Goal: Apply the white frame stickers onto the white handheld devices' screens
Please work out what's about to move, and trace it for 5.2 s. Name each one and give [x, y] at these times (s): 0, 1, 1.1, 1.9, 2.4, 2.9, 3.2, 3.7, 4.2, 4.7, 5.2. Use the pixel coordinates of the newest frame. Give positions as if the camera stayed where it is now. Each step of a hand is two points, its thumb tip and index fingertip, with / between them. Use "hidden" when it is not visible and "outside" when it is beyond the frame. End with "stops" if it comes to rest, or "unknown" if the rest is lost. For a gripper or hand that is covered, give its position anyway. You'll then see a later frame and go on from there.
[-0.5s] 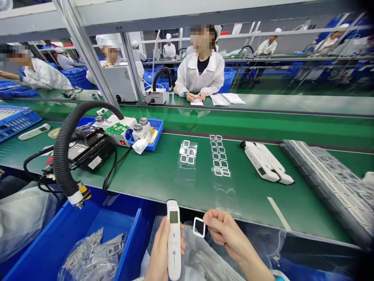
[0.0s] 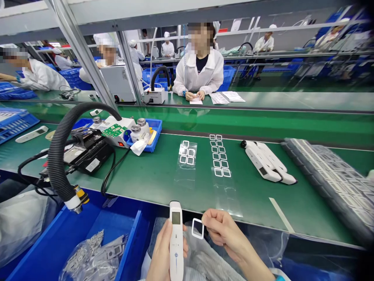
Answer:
white handheld thermometer: [176, 241] [186, 243] [187, 241] [215, 146] [223, 118] [223, 117] hidden hidden hidden hidden hidden
white frame sticker: [198, 229] [188, 222] [188, 221] hidden hidden hidden hidden hidden hidden hidden hidden
white frame sticker: [185, 144] [185, 144] [185, 144] [185, 144] [185, 144] [185, 144] [185, 144] [186, 144] [187, 145] [187, 145] [212, 145]
left hand: [172, 219]/[185, 228] [182, 220]/[194, 238] [183, 218]/[195, 237] unknown
right hand: [200, 217]/[207, 224] [197, 226]/[189, 223] [199, 228]/[189, 221] unknown

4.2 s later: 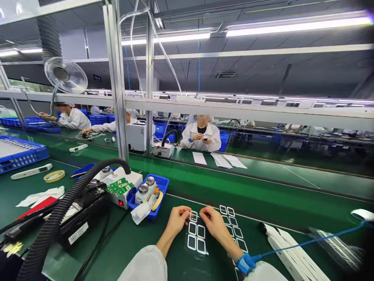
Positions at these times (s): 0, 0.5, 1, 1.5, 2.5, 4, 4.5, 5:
white frame sticker: [193, 216] [194, 217] [224, 226] [265, 238] hidden hidden hidden outside
left hand: [191, 211]/[192, 210] [191, 211]/[194, 210] [191, 210]/[193, 210] [190, 212]/[190, 209] [184, 205]/[180, 198] outside outside unknown

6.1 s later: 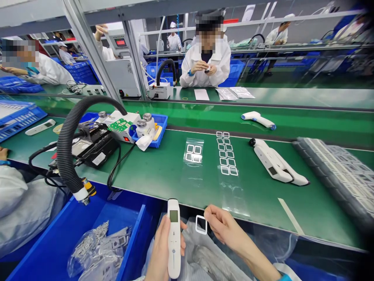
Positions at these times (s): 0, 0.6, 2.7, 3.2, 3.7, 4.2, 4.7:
white handheld thermometer: [174, 238] [187, 245] [279, 188] [278, 140] [275, 108] [266, 112] [255, 109]
white frame sticker: [201, 225] [191, 219] [255, 194] [270, 153] hidden hidden hidden
left hand: [170, 215]/[184, 226] [182, 217]/[196, 228] unknown
right hand: [203, 209]/[208, 221] [197, 207]/[200, 220] [249, 203]/[252, 192] [265, 163]/[267, 158] [268, 116]/[271, 117] [256, 124]/[257, 124] [205, 141]/[203, 144]

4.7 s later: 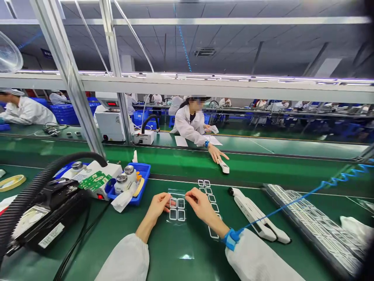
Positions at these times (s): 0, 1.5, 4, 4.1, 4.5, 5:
white handheld thermometer: [252, 217] [250, 215] outside outside outside outside
white frame sticker: [173, 203] [234, 185] outside outside outside outside
left hand: [174, 193]/[173, 198] [174, 194]/[172, 195] outside outside outside outside
right hand: [188, 196]/[187, 199] [239, 201]/[232, 187] outside outside outside outside

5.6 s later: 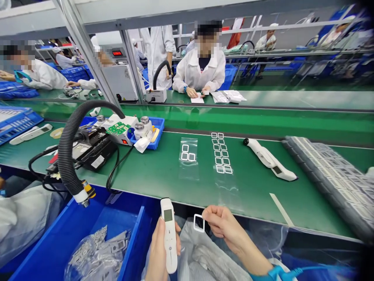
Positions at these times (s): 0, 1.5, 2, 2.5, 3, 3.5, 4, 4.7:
white handheld thermometer: [169, 235] [165, 171] stops
white frame sticker: [199, 223] hidden hidden [198, 216] [191, 224] stops
white wiping cloth: [142, 144] [144, 140] [145, 149] [136, 174] [154, 246] [180, 243] [183, 245] [182, 245]
left hand: [164, 217]/[177, 225] [144, 141]/[140, 137] [137, 154]/[138, 158] [126, 181]/[126, 184] [154, 216]/[154, 227] [185, 223]/[187, 222] [190, 225]/[192, 226] [190, 224]/[192, 227]

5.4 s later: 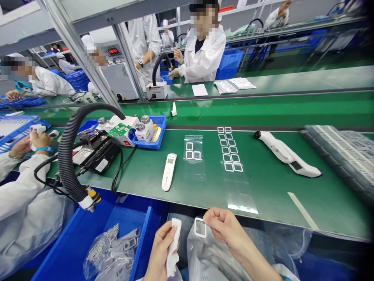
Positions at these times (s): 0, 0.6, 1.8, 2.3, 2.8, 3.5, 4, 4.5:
white handheld thermometer: [169, 172] [169, 172] [169, 172] [169, 172] [169, 172] [170, 173] [170, 160] [178, 140]
white frame sticker: [200, 228] [200, 227] [208, 226] [210, 226] [212, 225] [243, 177] [242, 176] [239, 167]
white wiping cloth: [174, 247] [191, 248] [185, 250] [181, 246] [150, 135] [150, 138] stops
left hand: [176, 226]/[177, 223] [197, 225]/[199, 223] [192, 228]/[192, 228] [187, 224]/[186, 224] [150, 126]/[148, 124] [174, 170]/[163, 159] [173, 167]/[170, 165] [186, 136]/[185, 137]
right hand: [202, 216]/[211, 224] [201, 214]/[209, 223] [209, 214]/[216, 222] [211, 213]/[219, 222] [212, 211]/[221, 223] [246, 170]/[249, 176] [246, 170]/[251, 177] [201, 144]/[199, 148]

